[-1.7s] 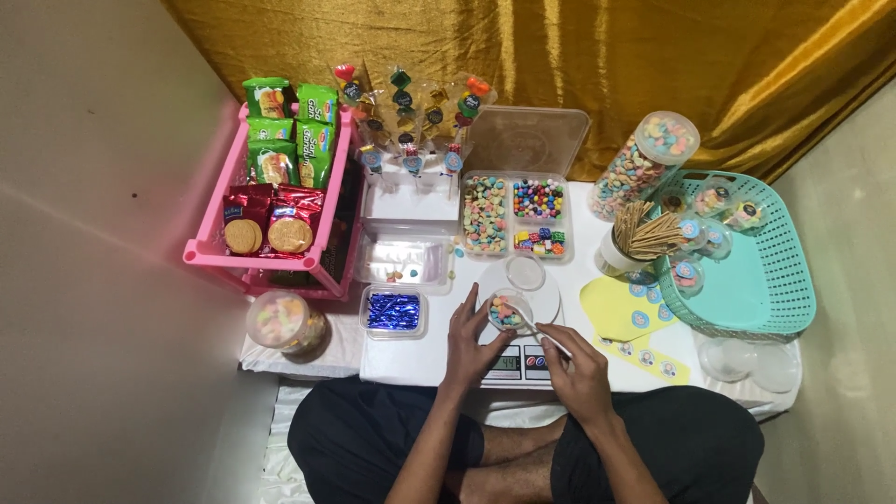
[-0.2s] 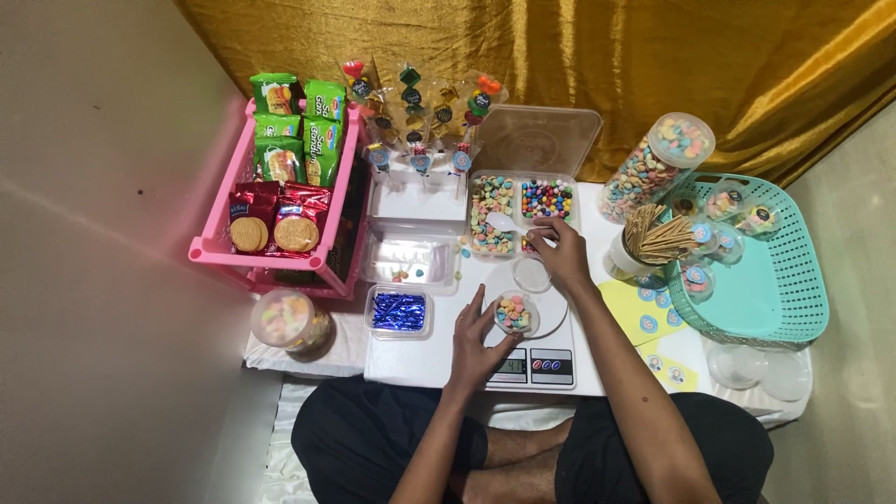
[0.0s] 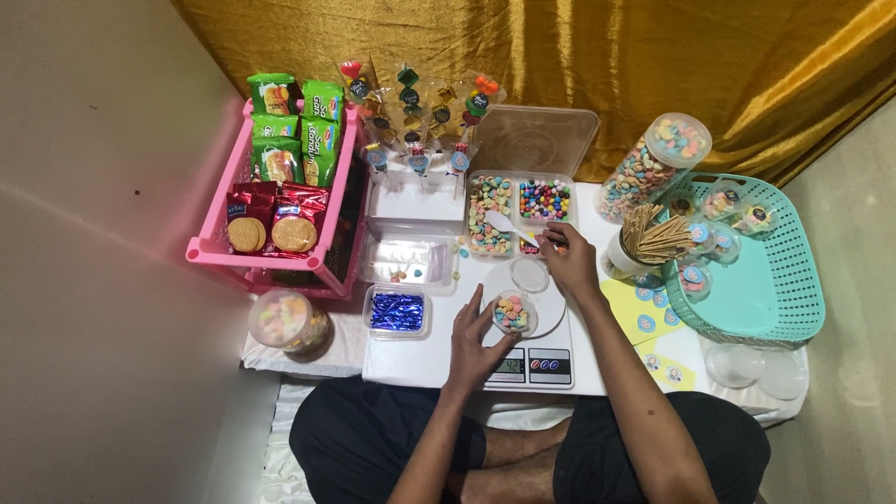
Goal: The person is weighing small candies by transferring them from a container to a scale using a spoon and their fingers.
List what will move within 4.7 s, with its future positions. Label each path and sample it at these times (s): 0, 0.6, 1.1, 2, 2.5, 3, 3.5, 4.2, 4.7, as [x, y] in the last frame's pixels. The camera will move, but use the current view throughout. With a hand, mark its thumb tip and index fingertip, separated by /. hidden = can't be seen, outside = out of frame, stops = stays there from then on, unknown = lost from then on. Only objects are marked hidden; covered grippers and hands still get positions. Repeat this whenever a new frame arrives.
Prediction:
small clear candy cup: [512, 314] [512, 313] [512, 313] [516, 308] [509, 311] [508, 312] [531, 353] [515, 384] [512, 386]
small clear round lid: [529, 274] [529, 274] [512, 309] [516, 303] [509, 306] [507, 307] [530, 348] [514, 381] [512, 382]
left hand: [522, 336]/[500, 297] [522, 336]/[500, 297] [520, 336]/[501, 298] [504, 310]/[500, 287] [500, 309]/[499, 289] [496, 310]/[497, 298] [515, 356]/[517, 332] [499, 367]/[511, 382] [497, 369]/[507, 385]
right hand: [541, 242]/[547, 226] [549, 277]/[559, 255] [514, 334]/[516, 319] [514, 334]/[511, 314] [510, 333]/[510, 314] [509, 332]/[528, 302] [558, 344]/[537, 340] [534, 363]/[516, 383] [530, 363]/[509, 384]

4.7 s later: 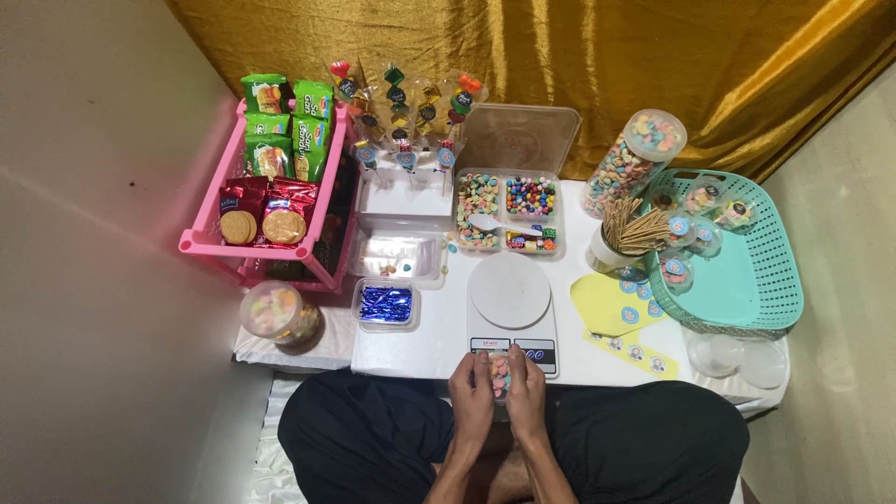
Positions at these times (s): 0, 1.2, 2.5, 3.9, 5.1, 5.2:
small clear candy cup: [498, 374] [494, 375] [496, 374] [715, 285] [685, 265] [686, 267]
small clear round lid: [498, 371] [494, 372] [496, 371] [718, 281] [687, 262] [688, 264]
left hand: [483, 357]/[493, 373] [482, 354]/[492, 372] [478, 358]/[490, 375] [462, 327]/[460, 324] [466, 333]/[464, 331] [466, 333]/[465, 331]
right hand: [516, 352]/[496, 373] [518, 368]/[490, 364] [514, 357]/[499, 382] [700, 310]/[736, 269] [680, 290]/[713, 249] [682, 294]/[718, 251]

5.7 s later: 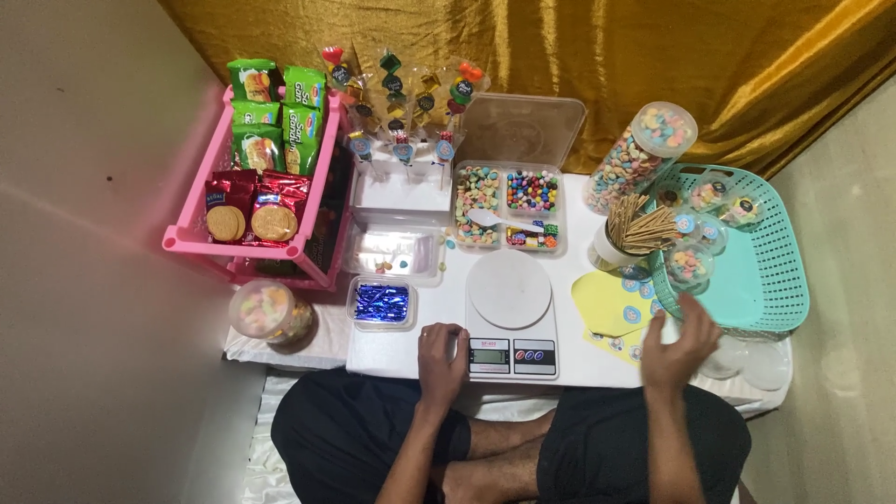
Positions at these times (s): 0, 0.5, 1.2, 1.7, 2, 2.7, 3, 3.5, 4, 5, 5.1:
small clear candy cup: [687, 267] [687, 267] [691, 272] [527, 299] [515, 297] [512, 296] stops
small clear round lid: [689, 263] [689, 263] [693, 269] [527, 295] [515, 293] [512, 292] stops
round blue sticker: [631, 315] [631, 315] [631, 315] [631, 315] [631, 315] [628, 312] [627, 313] [575, 310] [520, 292] [509, 285] [509, 287]
left hand: [464, 331]/[464, 334] [464, 332]/[464, 334] [464, 339]/[463, 336] [463, 334]/[463, 335] [463, 335]/[463, 335] [463, 335]/[464, 337] [464, 334]/[463, 335] [463, 334]/[464, 336] [463, 333]/[464, 335] [500, 286]/[494, 275] [500, 287]/[494, 275]
right hand: [659, 312]/[676, 292] [643, 311]/[643, 308] [666, 280]/[714, 254] [499, 316]/[539, 277] [487, 314]/[530, 276] [628, 316]/[642, 311] [629, 318]/[634, 312] [578, 316]/[587, 305] [526, 293]/[528, 285] [511, 286]/[519, 277] [513, 284]/[525, 272]

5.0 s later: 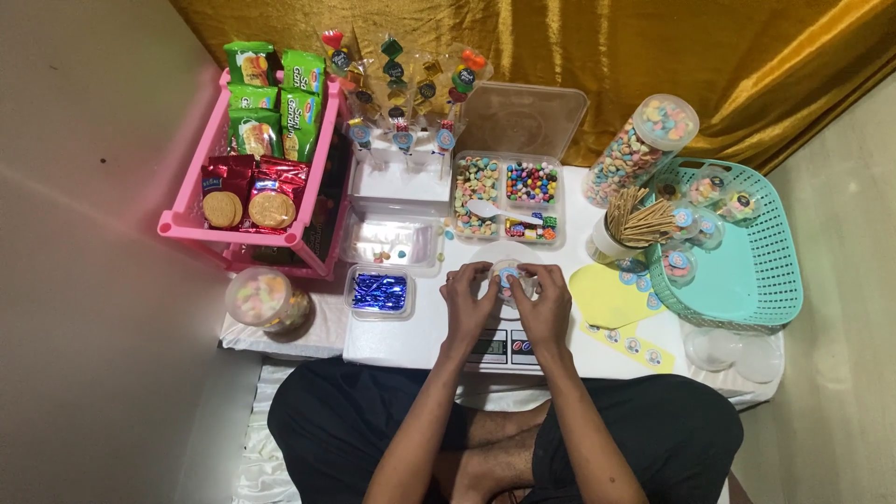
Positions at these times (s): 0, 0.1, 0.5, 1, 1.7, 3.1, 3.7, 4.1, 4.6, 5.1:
small clear candy cup: [508, 283] [508, 283] [508, 282] [507, 284] [507, 282] [507, 289] [507, 289] [505, 287] [696, 256] [690, 259]
small clear round lid: [508, 279] [508, 279] [508, 278] [507, 279] [507, 278] [507, 285] [507, 285] [505, 282] [697, 251] [691, 255]
round blue sticker: [508, 277] [508, 279] [507, 279] [506, 278] [506, 278] [506, 284] [506, 284] [505, 282] [699, 249] [691, 255]
left hand: [498, 278]/[493, 267] [499, 279]/[493, 267] [497, 278]/[491, 265] [499, 278]/[497, 265] [498, 272]/[495, 264] [448, 293]/[464, 281] stops
right hand: [510, 279]/[518, 269] [512, 276]/[524, 264] [509, 277]/[526, 260] [513, 274]/[524, 273] [517, 281]/[522, 272] [561, 291]/[554, 287] [552, 292]/[561, 280] [524, 283]/[549, 262] [666, 261]/[717, 238] [669, 269]/[719, 233]

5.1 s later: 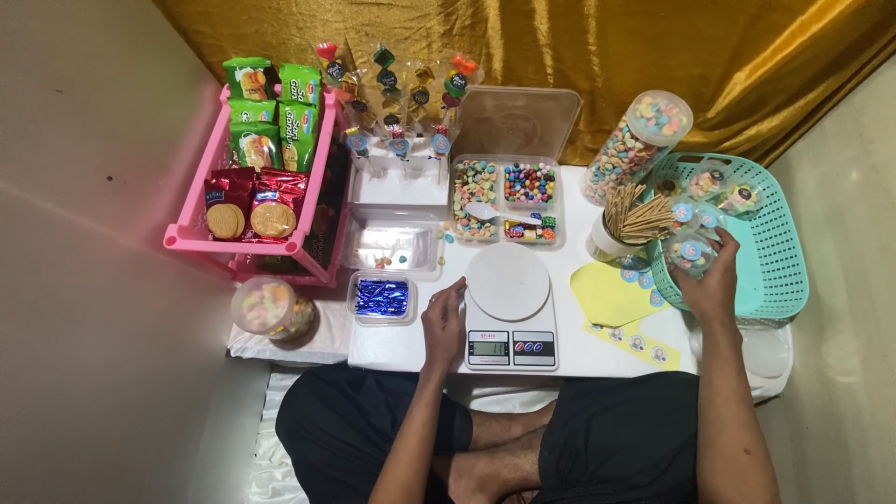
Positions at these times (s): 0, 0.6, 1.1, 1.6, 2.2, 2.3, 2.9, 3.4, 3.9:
right hand: [670, 266]/[719, 228] [572, 310]/[585, 292] [535, 292]/[545, 268] stops

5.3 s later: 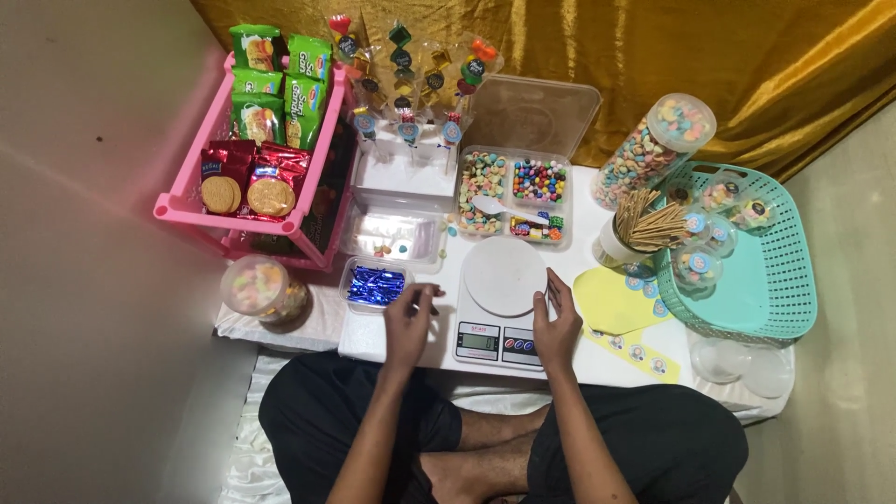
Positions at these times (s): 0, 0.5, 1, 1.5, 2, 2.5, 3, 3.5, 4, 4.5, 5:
thin wooden skewer: hidden hidden hidden hidden hidden [656, 245] [545, 290] [575, 295] [592, 292] hidden hidden
left hand: [431, 288]/[440, 289] [465, 318]/[460, 303] stops
right hand: [538, 295]/[549, 271] [539, 296]/[552, 273] [586, 306]/[585, 293] [693, 263]/[699, 249] [650, 252]/[659, 234] [687, 271]/[697, 270] [563, 323]/[569, 324] [595, 327]/[596, 325] [598, 330]/[602, 325] [552, 234]/[554, 220] [533, 222]/[537, 213]

